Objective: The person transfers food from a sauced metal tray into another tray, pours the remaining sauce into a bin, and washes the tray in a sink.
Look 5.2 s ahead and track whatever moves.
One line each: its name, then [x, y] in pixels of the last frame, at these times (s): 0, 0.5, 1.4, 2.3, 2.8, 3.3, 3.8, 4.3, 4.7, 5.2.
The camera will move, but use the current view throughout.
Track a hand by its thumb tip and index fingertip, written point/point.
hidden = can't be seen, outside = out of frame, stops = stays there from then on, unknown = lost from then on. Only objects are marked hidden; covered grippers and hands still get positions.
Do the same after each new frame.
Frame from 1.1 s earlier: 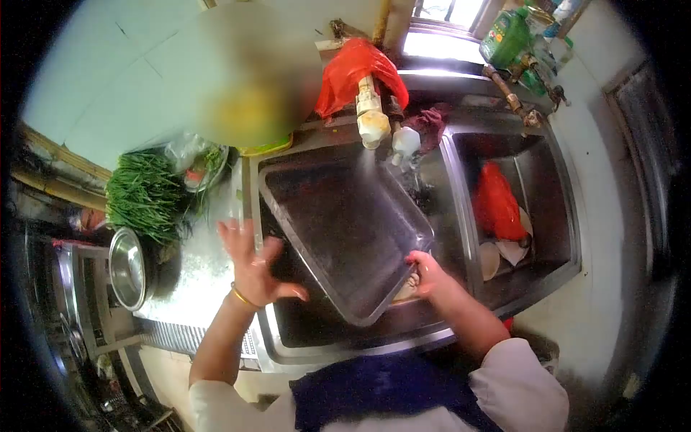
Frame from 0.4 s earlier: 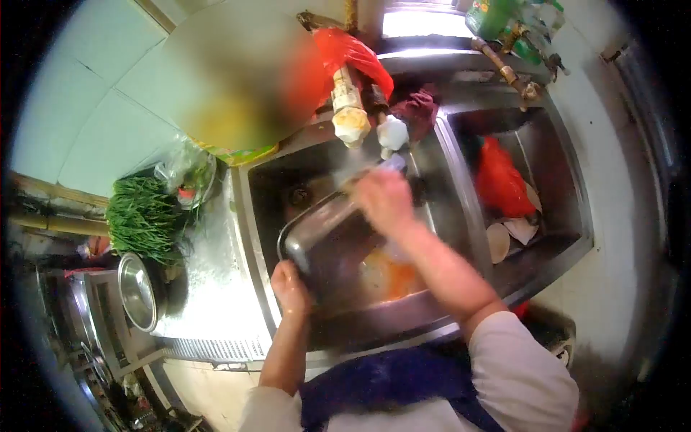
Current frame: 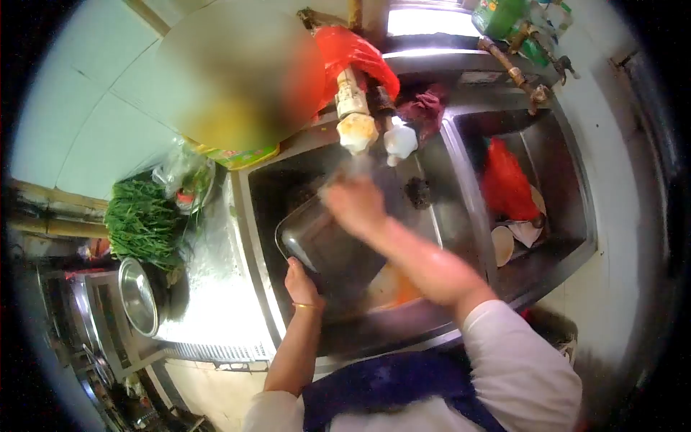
rectangular metal tray: [333, 240] [346, 241] [371, 229] [369, 224] [369, 224] [359, 222] stops
dark steel wool scourer: [418, 193] [418, 193] [418, 193] [418, 193] [391, 222] [359, 255] [260, 121] [260, 125] [385, 254] [485, 355]
stained cream faucet knob: [357, 132] [357, 132] [370, 126] [355, 135] [355, 135] [355, 135] [355, 135] [355, 135] [355, 135] hidden
left hand: [288, 259]/[306, 256] [307, 257]/[300, 253] [332, 251]/[332, 253] [342, 262]/[334, 261] [343, 267]/[333, 260] [322, 238]/[318, 232] [238, 88]/[233, 81] [236, 92]/[233, 90] [292, 246]/[256, 199] [376, 395]/[388, 393]
right hand: [336, 203]/[340, 199] [432, 146]/[432, 135] [380, 158]/[398, 127] [395, 169]/[389, 123] [416, 186]/[416, 180] [363, 245]/[364, 237] [270, 112]/[264, 104] [265, 124]/[261, 112] [394, 260]/[390, 242] [481, 367]/[490, 358]

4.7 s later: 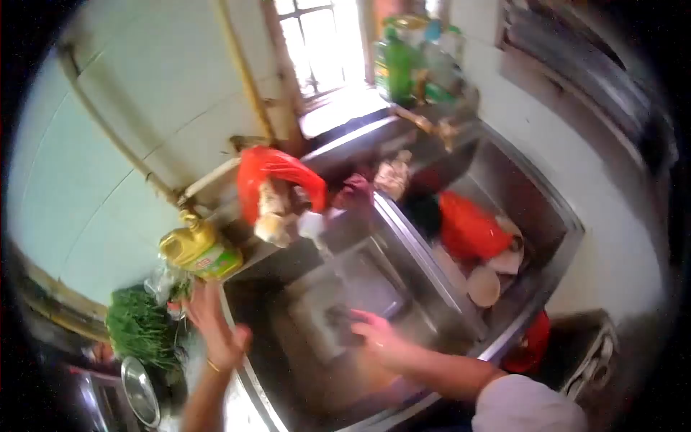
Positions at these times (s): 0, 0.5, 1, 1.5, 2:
dark steel wool scourer: [344, 325] [499, 388] [429, 425] [415, 425] [406, 425]
left hand: [244, 321]/[211, 284] outside [370, 416]/[364, 412] [331, 368]/[314, 367] [348, 379]/[339, 379]
right hand: [352, 327]/[348, 314] [499, 403]/[508, 390] [438, 430]/[441, 423] [420, 428]/[420, 422] [413, 425]/[410, 421]

